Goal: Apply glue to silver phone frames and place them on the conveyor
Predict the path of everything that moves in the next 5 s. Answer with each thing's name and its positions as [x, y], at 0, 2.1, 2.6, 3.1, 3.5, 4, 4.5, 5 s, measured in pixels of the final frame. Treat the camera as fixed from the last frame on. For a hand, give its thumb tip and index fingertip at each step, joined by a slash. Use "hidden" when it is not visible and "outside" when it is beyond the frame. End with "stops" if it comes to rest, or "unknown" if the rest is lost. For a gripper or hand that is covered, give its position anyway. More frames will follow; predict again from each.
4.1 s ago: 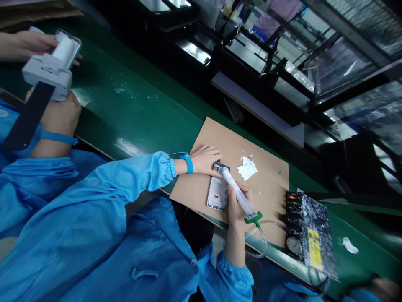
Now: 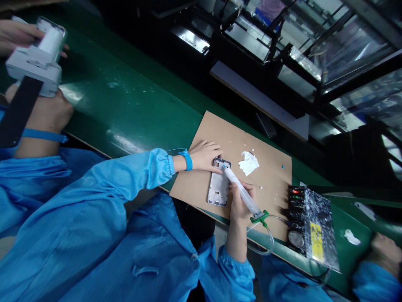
white glue syringe with green cap: [243, 193] hidden hidden [241, 190] [245, 192] [250, 196] [262, 200] [257, 200]
silver phone frame: [219, 182] [219, 182] [219, 182] [218, 182] [217, 181] [212, 88] stops
left hand: [222, 171]/[217, 160] [222, 172]/[218, 160] [222, 173]/[218, 160] [222, 174]/[218, 160] [222, 174]/[218, 159] [193, 101]/[189, 92] [207, 128]/[206, 121] [208, 130]/[206, 122]

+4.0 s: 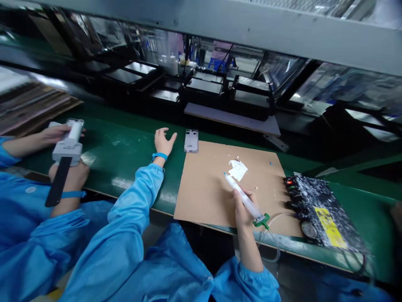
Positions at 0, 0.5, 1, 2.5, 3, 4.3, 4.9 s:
white glue syringe with green cap: [244, 198] [257, 199] [253, 201] [256, 201] [258, 201] [256, 200] [250, 203]
silver phone frame: hidden hidden hidden [149, 119] [149, 119] [218, 182] [218, 193]
left hand: [176, 136]/[171, 131] [193, 152]/[191, 147] [194, 153]/[192, 148] [194, 153]/[192, 148] [178, 140]/[173, 133] [201, 176]/[203, 163] [218, 192]/[220, 175]
right hand: [235, 189]/[238, 189] [247, 189]/[249, 189] [244, 193]/[246, 190] [248, 192]/[250, 191] [251, 192]/[254, 191] [248, 192]/[250, 189] [239, 194]/[244, 194]

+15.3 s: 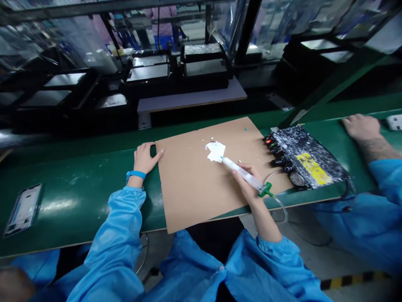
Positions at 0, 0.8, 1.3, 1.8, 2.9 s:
right hand: [232, 169]/[237, 166] [230, 171]/[233, 165] [290, 129]/[302, 135] [231, 164]/[238, 159] unknown

